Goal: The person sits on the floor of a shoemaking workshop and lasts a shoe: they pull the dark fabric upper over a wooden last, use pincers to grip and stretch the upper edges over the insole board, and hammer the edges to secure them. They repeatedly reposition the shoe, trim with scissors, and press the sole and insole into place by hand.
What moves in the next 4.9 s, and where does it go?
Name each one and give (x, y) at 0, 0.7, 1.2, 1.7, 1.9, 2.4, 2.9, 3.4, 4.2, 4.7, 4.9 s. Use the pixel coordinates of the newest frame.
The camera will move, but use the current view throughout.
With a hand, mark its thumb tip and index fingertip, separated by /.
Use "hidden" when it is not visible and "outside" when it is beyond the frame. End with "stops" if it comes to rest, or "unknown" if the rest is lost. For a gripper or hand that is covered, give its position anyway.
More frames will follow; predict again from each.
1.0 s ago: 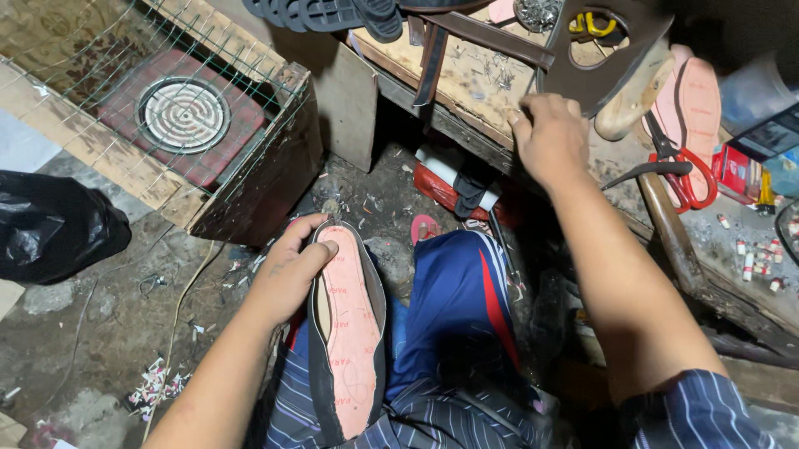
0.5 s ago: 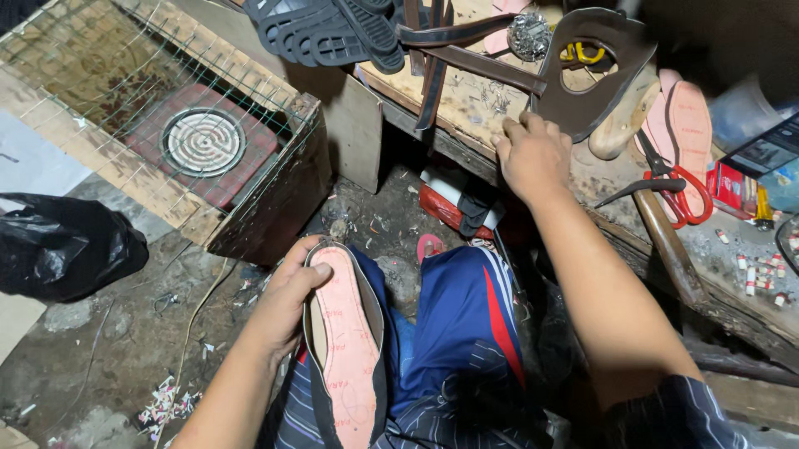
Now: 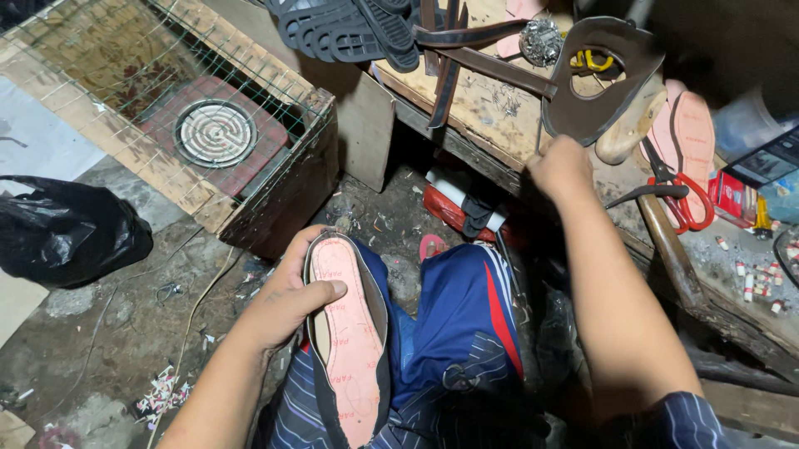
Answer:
black shoe on wooden last with pink insole: (348, 339) (381, 284) (386, 293) (369, 293) (370, 306) (319, 328) (327, 325) (317, 266) (373, 296) (380, 296) (359, 279)
thin metal rod tool: (539, 130) (380, 316) (341, 336) (438, 232) (453, 164) (556, 143) (542, 138) stops
metal lasting pincers: hidden hidden hidden hidden (469, 397) (469, 397) (471, 395) (472, 394) (422, 380) (425, 347) (400, 320)
left hand: (340, 288)/(333, 234) (359, 283)/(306, 249) (364, 297)/(301, 268) (362, 299)/(302, 269) (332, 281)/(297, 243) (308, 260)/(315, 232) (331, 269)/(325, 228) (346, 291)/(303, 207) (394, 318)/(362, 245) (392, 313)/(368, 245) (378, 298)/(348, 231)
right hand: (535, 158)/(544, 159) (425, 347)/(409, 318) (368, 360)/(348, 360) (414, 293)/(403, 287) (464, 219)/(464, 190) (564, 156)/(572, 152) (533, 144)/(545, 138) (494, 409)/(499, 380) (415, 399)/(411, 314) (418, 354)/(424, 328) (384, 317)/(392, 300)

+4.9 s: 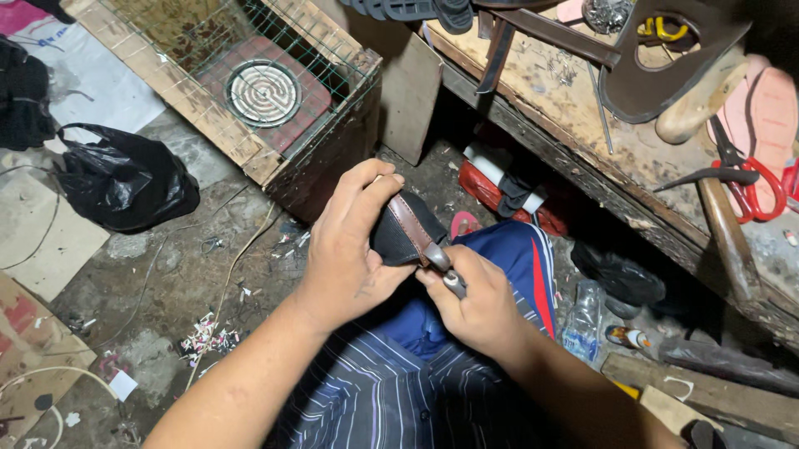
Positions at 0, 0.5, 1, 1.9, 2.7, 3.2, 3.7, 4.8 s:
black shoe on wooden last with pink insole: (404, 229) (369, 280) (387, 284) (383, 282) (397, 294) (406, 290) (428, 283) (442, 272)
metal lasting pincers: (444, 269) (505, 349) hidden hidden hidden (506, 361) (506, 361) (507, 298)
left hand: (420, 252)/(399, 179) (372, 221)/(371, 175) (390, 217)/(399, 198) (354, 222)/(357, 229) (384, 276)/(399, 255) (410, 276)/(409, 257) (427, 299)/(421, 255) (464, 290)/(478, 255)
right hand: (421, 275)/(431, 260) (509, 373)/(499, 324) (413, 223)/(418, 213) (387, 228)/(380, 188) (433, 253)/(427, 218) (461, 252)/(458, 211) (481, 292)/(477, 253) (506, 317)/(515, 285)

